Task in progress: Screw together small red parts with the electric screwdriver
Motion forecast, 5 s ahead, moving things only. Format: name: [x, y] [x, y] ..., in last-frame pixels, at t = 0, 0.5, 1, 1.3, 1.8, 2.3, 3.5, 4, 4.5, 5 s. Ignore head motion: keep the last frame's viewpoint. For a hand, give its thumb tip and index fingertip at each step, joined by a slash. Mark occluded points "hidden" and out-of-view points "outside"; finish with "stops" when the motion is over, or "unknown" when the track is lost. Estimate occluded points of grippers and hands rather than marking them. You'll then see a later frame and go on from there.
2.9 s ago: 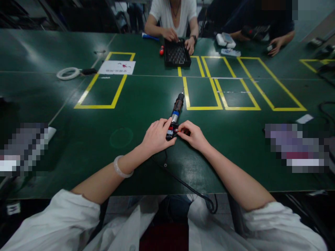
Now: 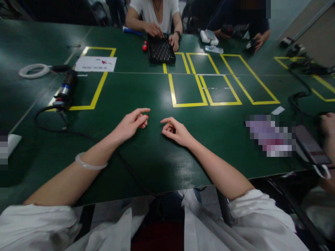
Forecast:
black electric screwdriver with blue label: [66, 87] [66, 87] [66, 87] [66, 87] [66, 87] [66, 87] [61, 87] [64, 86] [99, 97] [147, 111]
small red part with metal tip: [119, 118] [160, 132] [161, 130] [160, 130] [158, 128] [159, 128] [159, 130] [159, 130] [162, 130] [163, 129]
left hand: [147, 116]/[149, 111] [161, 133]/[163, 118] [159, 133]/[159, 129] [159, 133]/[159, 130] [158, 133]/[159, 129] [158, 132]/[158, 129] [83, 103]/[65, 90] [77, 103]/[61, 99] unknown
right hand: [162, 133]/[160, 125] [160, 137]/[159, 132] [161, 134]/[162, 130] [160, 134]/[161, 130] [159, 131]/[161, 129] [159, 134]/[161, 128] [159, 133]/[160, 129] [161, 133]/[161, 129] [163, 133]/[163, 129] [164, 131]/[165, 126]

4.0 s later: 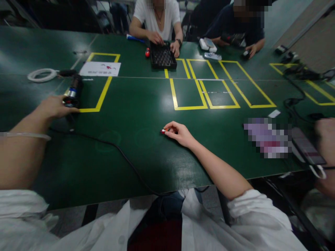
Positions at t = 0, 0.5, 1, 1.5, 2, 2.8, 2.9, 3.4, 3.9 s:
black electric screwdriver with blue label: [74, 90] [106, 99] [153, 113] [156, 114] [159, 115] [157, 114] [150, 112] [92, 97] hidden
small red part with metal tip: [163, 131] [166, 131] [166, 130] [164, 129] [163, 130] [155, 130] [148, 129] [89, 111] hidden

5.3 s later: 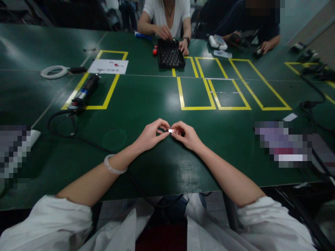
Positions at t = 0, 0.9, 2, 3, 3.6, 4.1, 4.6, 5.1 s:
black electric screwdriver with blue label: [84, 91] [84, 91] [84, 91] [84, 91] [85, 91] [117, 98] [163, 114] [165, 115]
left hand: [170, 133]/[169, 129] [170, 133]/[170, 130] [171, 130]/[173, 130] [144, 111]/[144, 104] [90, 109]/[81, 103] [125, 119]/[114, 109] [165, 136]/[161, 119] [166, 137]/[163, 121]

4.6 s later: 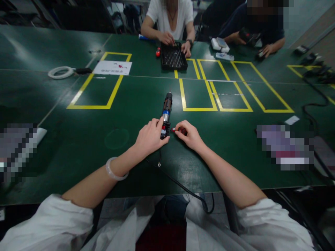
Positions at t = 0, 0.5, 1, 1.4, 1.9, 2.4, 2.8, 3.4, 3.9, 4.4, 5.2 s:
black electric screwdriver with blue label: [166, 114] [168, 115] [168, 114] [163, 111] [114, 95] [90, 89] stops
small red part with metal tip: [174, 130] [171, 130] [172, 130] [159, 127] [112, 109] [89, 102] [85, 96] [171, 135] [171, 134] stops
left hand: [167, 136]/[163, 119] [168, 137]/[165, 121] [171, 134]/[166, 118] [162, 129]/[158, 113] [117, 109]/[109, 99] [95, 101]/[82, 97] [90, 96]/[83, 96] [172, 134]/[175, 124] [168, 129]/[172, 127] [172, 136]/[170, 133] [170, 136]/[171, 133]
right hand: [176, 132]/[176, 132] [174, 133]/[171, 133] [175, 133]/[172, 130] [174, 135]/[170, 130] [173, 135]/[170, 131] [173, 135]/[169, 131] [173, 135]/[170, 131] [171, 139]/[170, 132] [171, 137]/[172, 133] stops

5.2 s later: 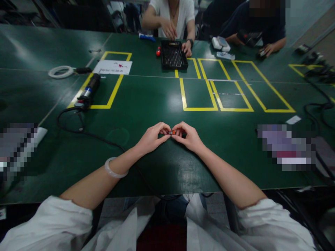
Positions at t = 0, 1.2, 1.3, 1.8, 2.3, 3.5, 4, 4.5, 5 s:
black electric screwdriver with blue label: [89, 91] [89, 91] [89, 91] [89, 91] [89, 91] [89, 91] [102, 94] [114, 98] [164, 117]
left hand: [171, 136]/[171, 133] [171, 135]/[170, 132] [172, 137]/[171, 133] [173, 138]/[172, 131] [171, 135]/[171, 132] [119, 108]/[104, 92] unknown

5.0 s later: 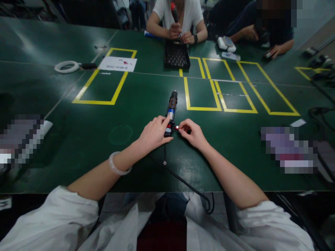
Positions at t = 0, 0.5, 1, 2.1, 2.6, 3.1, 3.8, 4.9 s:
black electric screwdriver with blue label: [171, 113] [176, 115] [179, 114] [100, 89] [96, 88] stops
small red part with metal tip: [178, 128] [178, 130] [179, 130] [97, 101] [93, 100] [125, 112] [177, 131] [176, 129]
left hand: [170, 138]/[171, 118] [175, 141]/[173, 121] [180, 133]/[175, 117] [103, 103]/[93, 93] [99, 101]/[90, 95] unknown

